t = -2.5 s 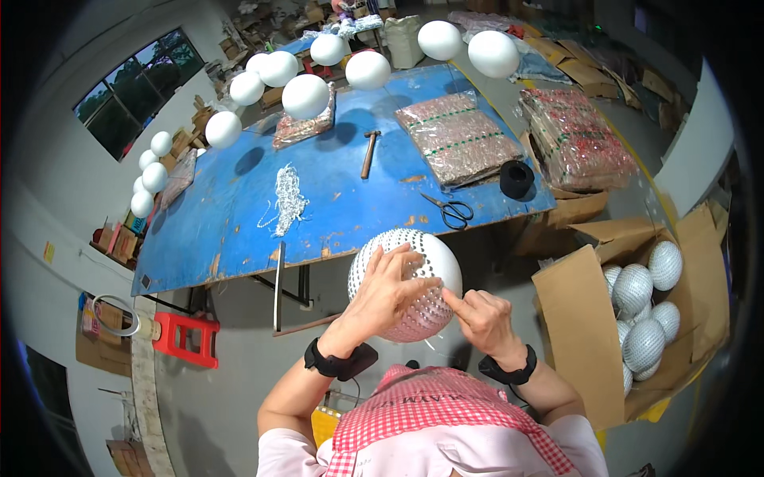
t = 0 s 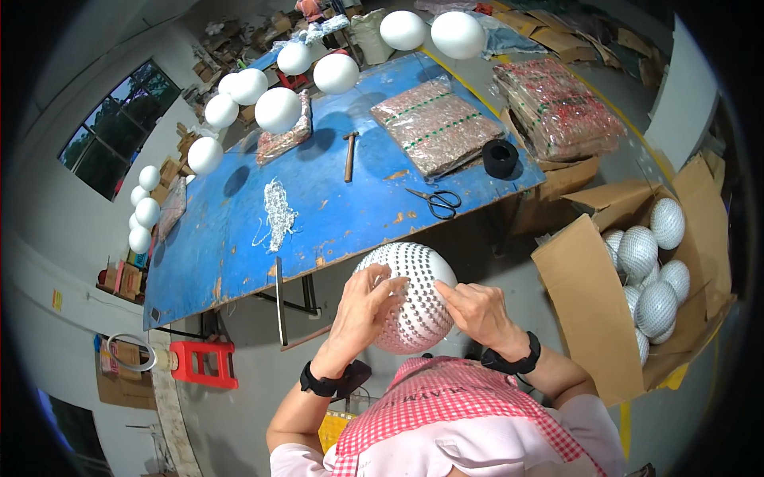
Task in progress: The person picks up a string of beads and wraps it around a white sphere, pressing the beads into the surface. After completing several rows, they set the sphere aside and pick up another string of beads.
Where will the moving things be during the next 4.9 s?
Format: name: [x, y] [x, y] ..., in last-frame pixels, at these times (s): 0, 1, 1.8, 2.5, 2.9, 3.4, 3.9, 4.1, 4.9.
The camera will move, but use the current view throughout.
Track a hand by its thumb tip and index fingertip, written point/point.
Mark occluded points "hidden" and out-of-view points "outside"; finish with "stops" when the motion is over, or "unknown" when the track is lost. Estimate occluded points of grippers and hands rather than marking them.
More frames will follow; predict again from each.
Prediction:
left hand: [406, 321]/[401, 278] [405, 331]/[392, 284] [389, 329]/[378, 299] [393, 330]/[368, 271] [386, 309]/[372, 284] [389, 313]/[374, 277] [384, 303]/[369, 267] [396, 307]/[373, 258] [393, 292]/[374, 250]
right hand: [450, 301]/[440, 285] [451, 311]/[441, 293] [449, 318]/[434, 301] [445, 311]/[431, 293] [442, 308]/[432, 293] [444, 307]/[430, 290] [445, 299]/[431, 283] [445, 297]/[433, 280] [445, 287]/[434, 272]

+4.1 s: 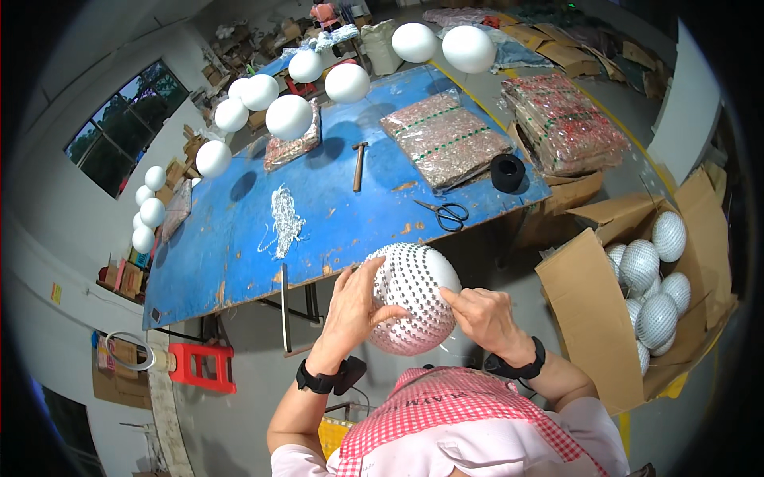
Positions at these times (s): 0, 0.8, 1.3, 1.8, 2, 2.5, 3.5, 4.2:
white sphere with silver beads: [407, 299] [409, 295] [412, 293] [416, 296] [417, 298] [419, 302] [420, 310] [420, 309]
string of silver beads: [437, 287] [437, 281] [441, 276] [444, 279] [445, 281] [447, 286] [449, 293] [454, 298]
left hand: [408, 315]/[387, 267] [405, 301]/[387, 259] [416, 293]/[398, 260] [421, 303]/[403, 270] [426, 319]/[409, 265] [422, 322]/[408, 276] [413, 313]/[398, 282] [420, 329]/[405, 292]
right hand: [455, 306]/[445, 290] [455, 296]/[446, 282] [458, 292]/[450, 278] [457, 293]/[452, 281] [459, 296]/[453, 285] [461, 303]/[455, 290] [464, 309]/[457, 295] [464, 314]/[460, 303]

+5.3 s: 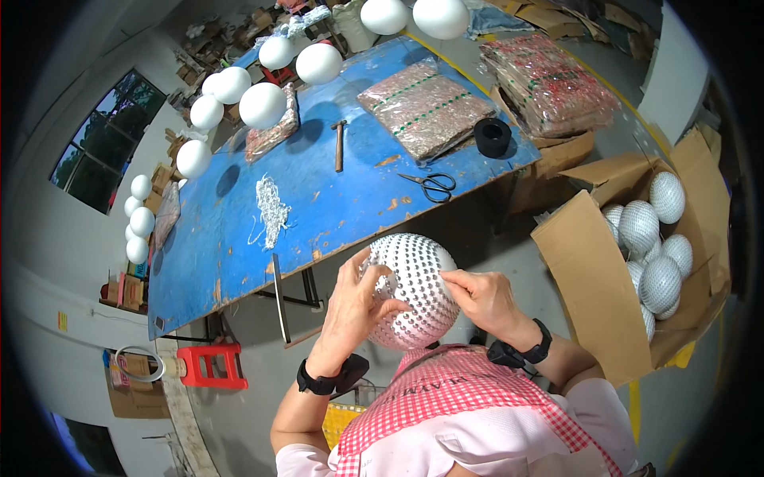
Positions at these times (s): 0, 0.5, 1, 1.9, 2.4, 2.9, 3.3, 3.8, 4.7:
white sphere with silver beads: [406, 292] [406, 291] [403, 290] [397, 289] [391, 288] [392, 283] [397, 281] stops
left hand: [406, 310]/[385, 265] [403, 318]/[375, 254] [395, 312]/[376, 258] [394, 306]/[368, 250] [408, 308]/[390, 245] [405, 285]/[425, 262] [401, 284]/[423, 262] [392, 279]/[419, 259] [412, 278]/[430, 255]

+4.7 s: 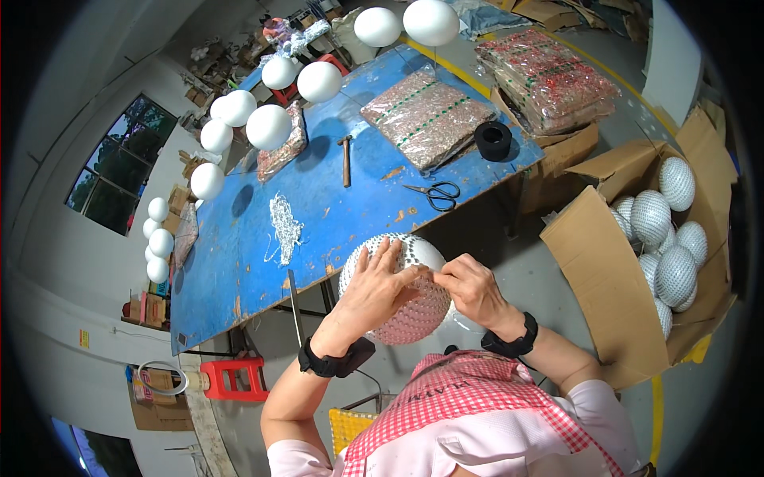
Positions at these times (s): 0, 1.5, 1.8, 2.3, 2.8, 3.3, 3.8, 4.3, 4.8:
white sphere with silver beads: [395, 289] [397, 287] [394, 289] [415, 288] [427, 273] [394, 272] [392, 290] stops
string of silver beads: hidden hidden hidden hidden hidden hidden hidden [530, 374] [505, 261]
left hand: [409, 291]/[425, 268] [404, 292]/[408, 261] [396, 306]/[404, 269] [397, 312]/[404, 271] [383, 272]/[384, 239] [388, 260]/[392, 228] [399, 293]/[406, 267] [404, 311]/[411, 283] [399, 293]/[404, 262]
right hand: [447, 283]/[437, 276] [449, 280]/[439, 271] [564, 302]/[558, 290] unknown

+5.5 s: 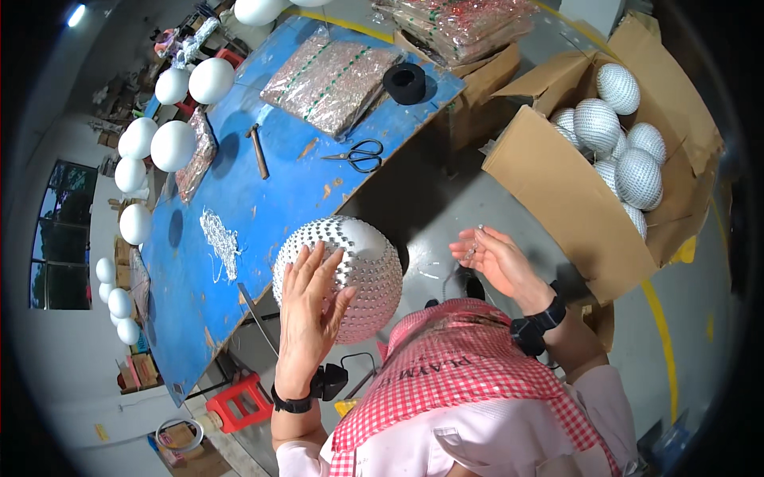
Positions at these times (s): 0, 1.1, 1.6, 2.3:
string of silver beads: [470, 252] [471, 267] [465, 294] [448, 334]
left hand: [352, 290]/[338, 254] [438, 329]/[449, 314] [399, 365]/[408, 355] [476, 365]/[487, 348]
right hand: [480, 229]/[462, 235] [500, 207]/[480, 207] [495, 196]/[484, 198] [404, 320]/[403, 328]

